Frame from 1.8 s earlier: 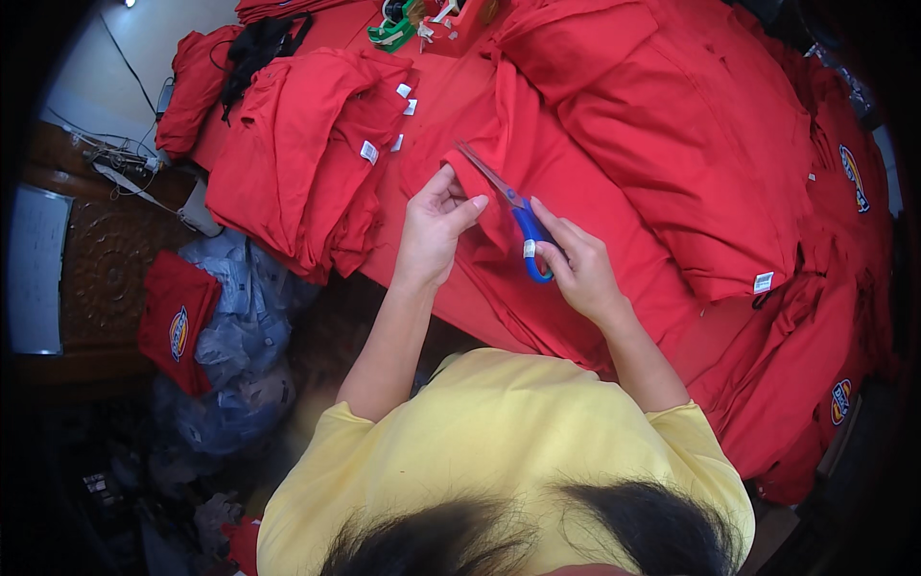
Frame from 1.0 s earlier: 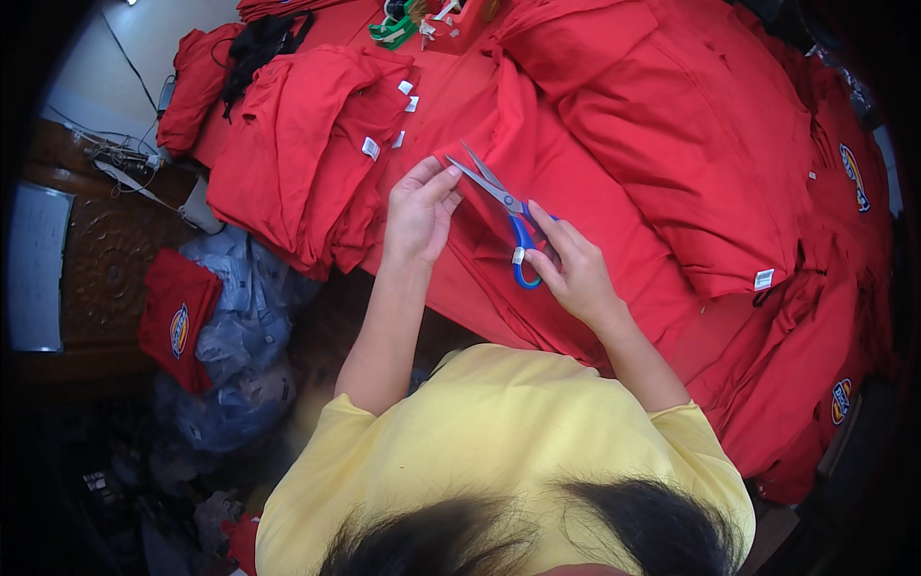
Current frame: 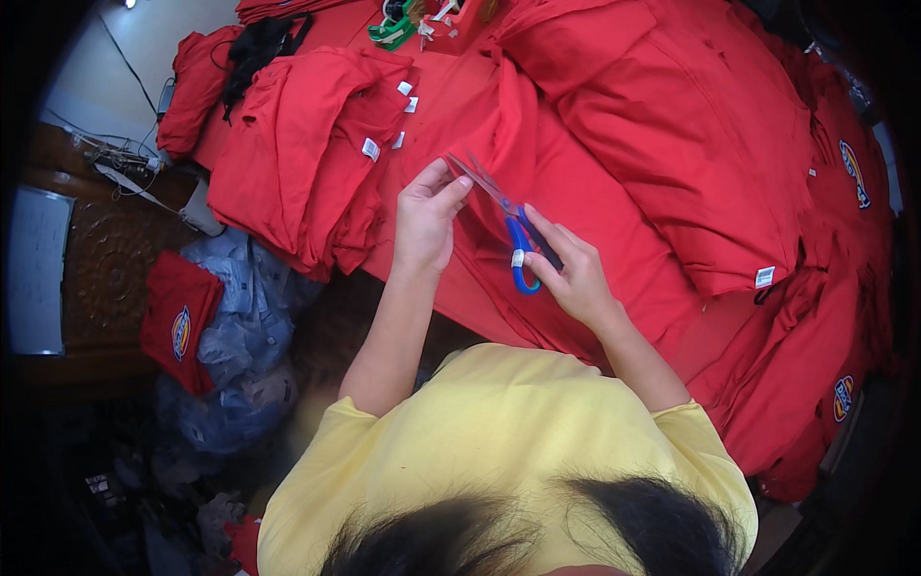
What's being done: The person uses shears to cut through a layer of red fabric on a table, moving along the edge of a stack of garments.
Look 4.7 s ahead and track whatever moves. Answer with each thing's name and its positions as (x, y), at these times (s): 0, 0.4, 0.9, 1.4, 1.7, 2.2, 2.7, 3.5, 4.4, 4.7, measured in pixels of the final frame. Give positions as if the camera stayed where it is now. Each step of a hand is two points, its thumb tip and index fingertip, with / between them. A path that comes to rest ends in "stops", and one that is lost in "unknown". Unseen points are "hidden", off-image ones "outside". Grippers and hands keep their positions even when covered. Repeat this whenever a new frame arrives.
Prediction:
blue-handled scissors: (512, 213) (515, 216) (614, 209) (715, 378) (710, 374) (710, 374) (710, 374) (710, 379) (625, 349) (628, 348)
red T-shirt: (567, 199) (566, 200) (503, 197) (562, 236) (557, 237) (565, 256) (654, 198) (734, 289) stops
red T-shirt: hidden hidden hidden hidden hidden (518, 324) (518, 324) (568, 265) (583, 248) (594, 246)
left hand: (464, 176)/(465, 153) (470, 181)/(468, 157) (363, 139)/(356, 127) (539, 321)/(565, 287) (433, 258)/(435, 231) (408, 151)/(396, 142) outside (499, 258)/(477, 272) (589, 277)/(594, 271) (602, 293)/(609, 277)
right hand: (527, 257)/(531, 207) (534, 253)/(529, 212) (618, 263)/(625, 218) (704, 400)/(721, 386) (629, 353)/(647, 334) (622, 451)/(638, 436) (823, 330)/(833, 312) (704, 400)/(713, 386) (612, 387)/(631, 353) (618, 386)/(636, 349)

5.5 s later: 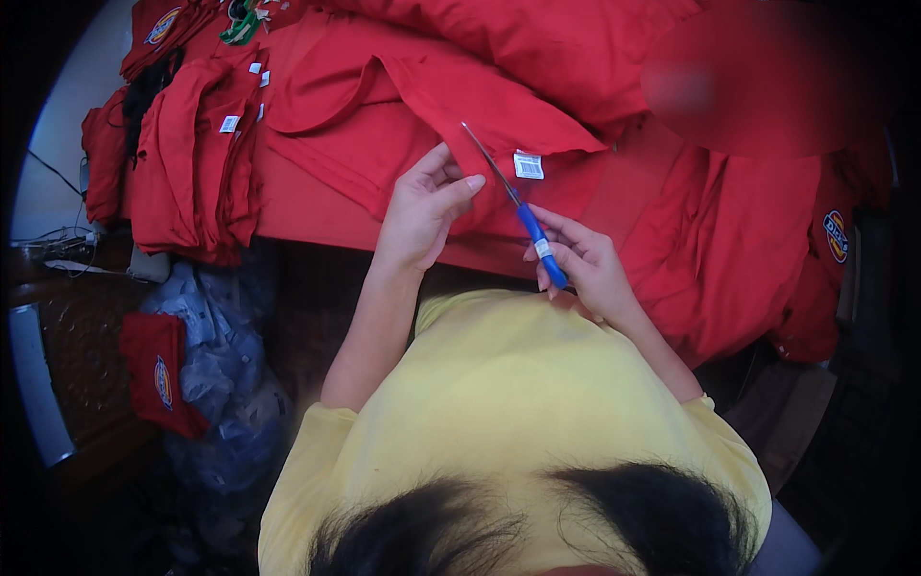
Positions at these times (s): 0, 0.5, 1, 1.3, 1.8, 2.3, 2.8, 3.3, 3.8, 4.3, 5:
blue-handled scissors: (521, 206) (531, 201) (520, 207) (523, 215) (513, 206) (508, 201) (487, 200) (482, 196) (476, 193) (451, 178) (428, 152)
red T-shirt: (446, 122) (455, 119) (454, 114) (451, 115) (456, 114) (454, 108) (437, 117) (439, 120) (436, 119) (426, 109) (421, 101)
left hand: (479, 180)/(475, 140) (476, 170)/(473, 136) (483, 187)/(477, 143) (472, 172)/(464, 132) (475, 179)/(464, 134) (467, 176)/(453, 131) (434, 174)/(425, 133) (440, 180)/(425, 136) (422, 168)/(407, 129) (403, 165)/(390, 125) (381, 144)/(372, 114)
right hand: (548, 242)/(535, 210) (555, 229)/(536, 206) (538, 251)/(534, 207) (542, 257)/(533, 215) (535, 249)/(529, 205) (531, 246)/(524, 199) (519, 240)/(505, 191) (509, 244)/(506, 186) (511, 230)/(499, 187) (487, 215)/(475, 168) (470, 187)/(454, 151)

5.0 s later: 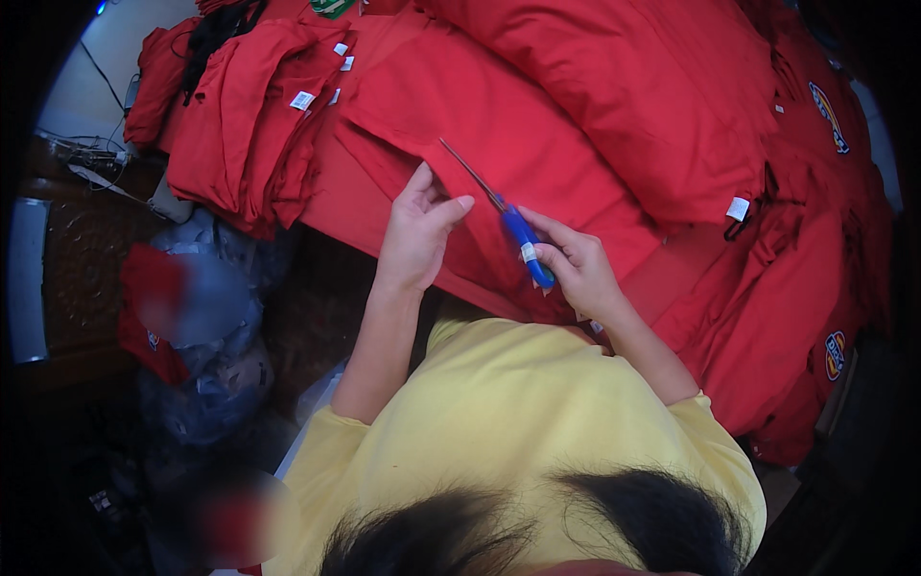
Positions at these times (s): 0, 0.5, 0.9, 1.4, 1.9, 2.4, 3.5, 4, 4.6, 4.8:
blue-handled scissors: (505, 209) (537, 169) (537, 162) (505, 150) (505, 175) (501, 181) (559, 181) (572, 207) stops
red T-shirt: (507, 151) (498, 167) (499, 170) (499, 169) (500, 174) (510, 167) (502, 167) (465, 141) (392, 136) (494, 101)
left hand: (463, 186)/(458, 150) (414, 156)/(430, 144) (413, 164)/(427, 153) (474, 196)/(482, 184) (390, 142)/(421, 123) (459, 185)/(452, 161) (442, 176)/(435, 155) (439, 177)/(437, 161) (453, 185)/(468, 173) (455, 184)/(476, 172)
right hand: (531, 250)/(524, 209) (549, 201)/(541, 176) (541, 205)/(541, 168) (503, 201)/(512, 154) (511, 225)/(513, 180) (506, 226)/(508, 184) (560, 219)/(567, 198) (502, 129)/(500, 119) outside outside

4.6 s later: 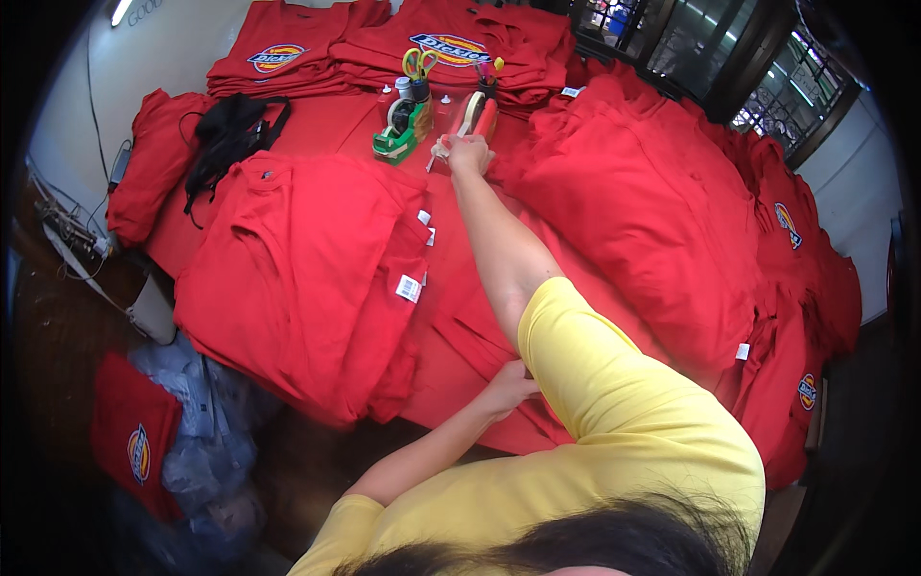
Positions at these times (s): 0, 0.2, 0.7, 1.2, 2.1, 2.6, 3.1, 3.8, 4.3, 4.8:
blue-handled scissors: (647, 384) (647, 384) (647, 384) (647, 384) (647, 384) (647, 384) (647, 384) (652, 405) (648, 483) (670, 475)
red T-shirt: (482, 324) (582, 299) (578, 310) (519, 325) (574, 331) (569, 330) (549, 326) (564, 342) (588, 364) (648, 299)
small piece of masking tape: hidden hidden (465, 139) (458, 193) (577, 356) hidden hidden (515, 366) (535, 357) hidden
left hand: (554, 376)/(559, 361) (556, 376)/(561, 358) (570, 381)/(571, 372) (549, 366)/(554, 362) (557, 367)/(568, 367) (534, 340)/(547, 319) (457, 288)/(493, 273) (419, 283)/(407, 278) (409, 223)/(405, 225) (689, 141)/(667, 126)
right hand: (454, 137)/(464, 141) (460, 133)/(465, 133) (461, 152)/(482, 150) (465, 188)/(475, 170) (585, 355)/(594, 352) (593, 358)/(593, 363) (609, 361)/(608, 369) (655, 418)/(663, 405) (633, 495)/(638, 495) (654, 488)/(661, 479)

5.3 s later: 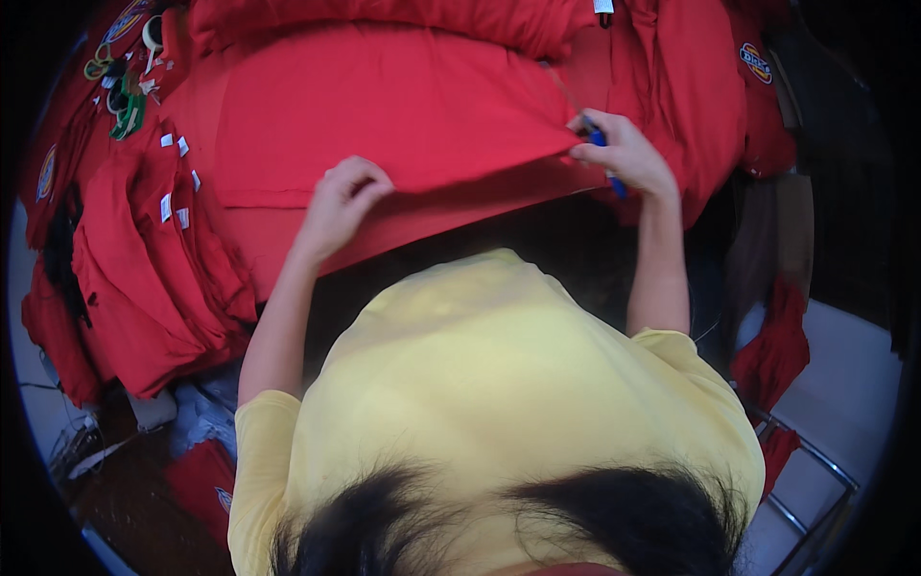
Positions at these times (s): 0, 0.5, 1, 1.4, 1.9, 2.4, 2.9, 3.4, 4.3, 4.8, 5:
blue-handled scissors: (590, 130) (518, 103) (552, 123) (570, 167) (560, 182) (565, 182) (571, 183) (569, 186) (561, 188) stops
red T-shirt: (396, 112) (402, 132) (384, 133) (378, 109) (381, 108) (389, 102) (394, 104) (395, 112) (407, 119) (404, 121) (411, 117)
left hand: (386, 188)/(380, 186) (474, 219)/(475, 223) (537, 216)/(533, 213) (453, 159)/(410, 140) (468, 166)/(452, 151) (481, 162)/(464, 147) (500, 171)/(474, 144) (492, 170)/(474, 148) (482, 181)/(457, 155) (479, 184)/(453, 158) (493, 183)/(471, 157)
right hand: (575, 154)/(573, 143) (518, 103)/(511, 80) (568, 134)/(551, 114) (567, 189)/(547, 154) (563, 204)/(546, 159) (567, 197)/(542, 164) (568, 199)/(542, 162) (569, 202)/(545, 163) (571, 200)/(542, 171) (567, 202)/(539, 173) (560, 196)/(532, 163)

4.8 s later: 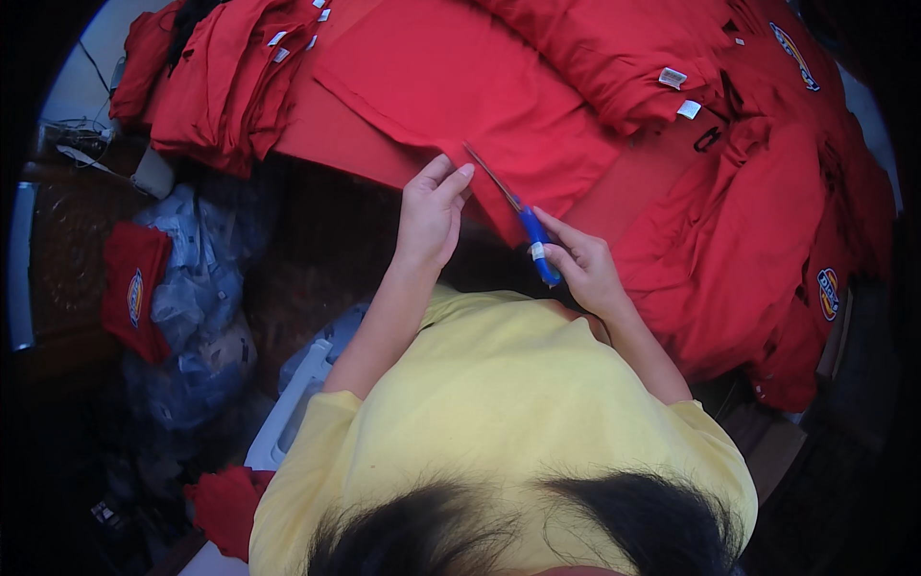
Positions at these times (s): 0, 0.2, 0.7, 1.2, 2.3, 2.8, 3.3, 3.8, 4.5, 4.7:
blue-handled scissors: (522, 210) (518, 201) (508, 188) (496, 174) (473, 144) (471, 144) (459, 132) (438, 114) (420, 88) (426, 93)
red T-shirt: (468, 104) (474, 103) (474, 96) (466, 89) (460, 75) (460, 74) (457, 66) (452, 61) (447, 49) (444, 47)
left hand: (470, 169)/(468, 140) (482, 176)/(482, 147) (469, 166)/(469, 136) (450, 149)/(445, 117) (413, 108)/(420, 92) (424, 116)/(423, 95) (404, 93)/(404, 73) (391, 83)/(388, 57) (385, 71)/(386, 48) (376, 61)/(380, 45)
right hand: (543, 250)/(538, 211) (538, 237)/(535, 195) (529, 224)/(525, 189) (519, 210)/(512, 179) (489, 181)/(493, 141) (493, 181)/(490, 146) (475, 165)/(477, 126) (456, 148)/(457, 110) (438, 121)/(439, 82) (441, 122)/(444, 95)

